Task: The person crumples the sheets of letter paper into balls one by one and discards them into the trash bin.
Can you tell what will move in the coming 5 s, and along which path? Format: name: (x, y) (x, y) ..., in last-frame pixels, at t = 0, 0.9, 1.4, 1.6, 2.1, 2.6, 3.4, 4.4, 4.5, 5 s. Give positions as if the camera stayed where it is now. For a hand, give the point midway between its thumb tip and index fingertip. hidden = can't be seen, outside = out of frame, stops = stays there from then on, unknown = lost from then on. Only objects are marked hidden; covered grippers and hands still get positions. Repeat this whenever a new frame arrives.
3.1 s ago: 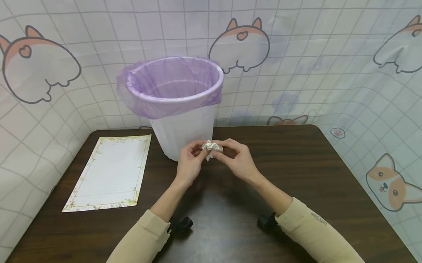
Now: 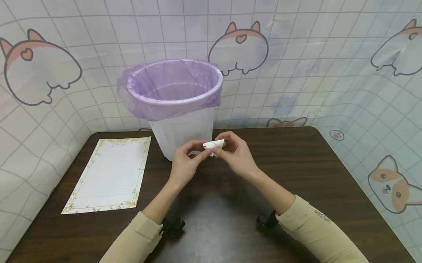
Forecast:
crumpled white letter paper: (214, 146) (222, 135) (226, 128) (228, 120) (231, 86) (205, 71) hidden hidden hidden hidden
left hand: (210, 146) (155, 120) (135, 95) (136, 92) (135, 91) (135, 91) (135, 91) (130, 129) (131, 133) (134, 156)
right hand: (213, 145) (221, 135) (226, 128) (228, 120) (229, 88) (204, 74) (195, 78) (229, 106) (232, 112) (237, 136)

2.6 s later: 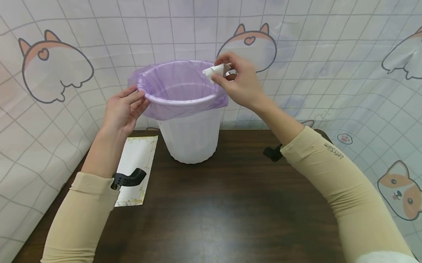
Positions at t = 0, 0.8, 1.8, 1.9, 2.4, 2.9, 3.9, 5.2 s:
letter paper with floral border: (133, 164) (133, 164) (133, 164) (133, 164) (133, 164) (127, 179) (146, 199) (187, 198)
left hand: (146, 90) (145, 91) (139, 128) (140, 132) (141, 155) (138, 162) (148, 174) (167, 184)
right hand: (214, 75) (204, 79) (237, 107) (240, 113) (244, 137) (238, 147) (232, 157) (229, 173)

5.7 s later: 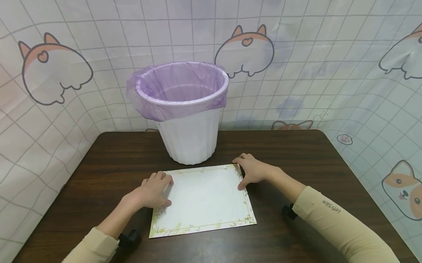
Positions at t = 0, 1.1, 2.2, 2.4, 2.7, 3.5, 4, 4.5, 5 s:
letter paper with floral border: (201, 199) (213, 198) (216, 192) (218, 192) (218, 194) (212, 197) (212, 196) (213, 196) (210, 191)
left hand: (174, 192) (184, 185) (178, 183) (179, 184) (182, 184) (189, 182) (194, 183) (197, 185) (195, 180)
right hand: (233, 173) (243, 172) (255, 159) (255, 169) (251, 170) (230, 176) (224, 179) (222, 177) (225, 172)

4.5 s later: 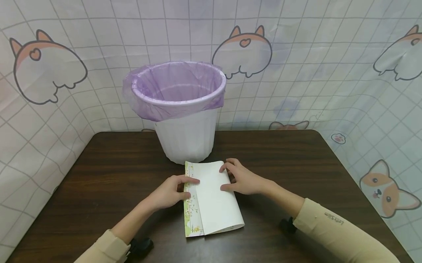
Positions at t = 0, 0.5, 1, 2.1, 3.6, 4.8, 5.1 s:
letter paper with floral border: (212, 198) (208, 193) (204, 190) (208, 190) (205, 190) (211, 170) (212, 167)
left hand: (195, 187) (192, 181) (195, 179) (204, 175) (207, 164) (208, 158) (210, 155)
right hand: (220, 178) (223, 173) (219, 171) (208, 176) (216, 184) (224, 173) (224, 172)

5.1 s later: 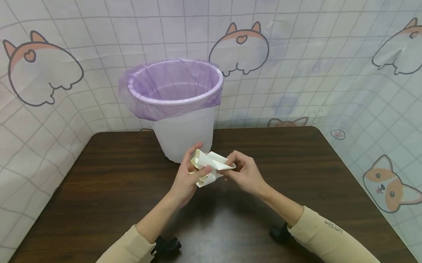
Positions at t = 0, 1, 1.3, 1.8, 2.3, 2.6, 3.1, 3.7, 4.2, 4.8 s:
letter paper with floral border: (210, 166) (210, 162) (210, 163) (210, 164) (215, 160) (214, 162) (212, 156) (217, 157) (218, 163) (220, 163)
left hand: (207, 154) (212, 157) (211, 158) (210, 158) (206, 163) (209, 163) (209, 153) (212, 157) (209, 160) (216, 158)
right hand: (222, 170) (219, 162) (218, 161) (221, 163) (229, 159) (226, 161) (222, 160) (217, 159) (223, 163) (222, 164)

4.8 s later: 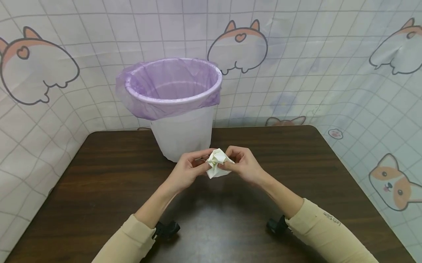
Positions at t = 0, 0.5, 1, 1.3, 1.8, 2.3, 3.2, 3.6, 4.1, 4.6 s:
letter paper with floral border: (219, 163) (217, 160) (219, 157) (217, 158) (215, 159) (214, 161) (215, 161) (217, 157) (214, 157) (211, 151)
left hand: (215, 157) (213, 154) (211, 152) (212, 153) (212, 156) (211, 156) (212, 157) (215, 154) (211, 153) (207, 148)
right hand: (221, 163) (216, 157) (220, 152) (216, 153) (217, 151) (213, 157) (214, 158) (218, 156) (212, 154) (214, 150)

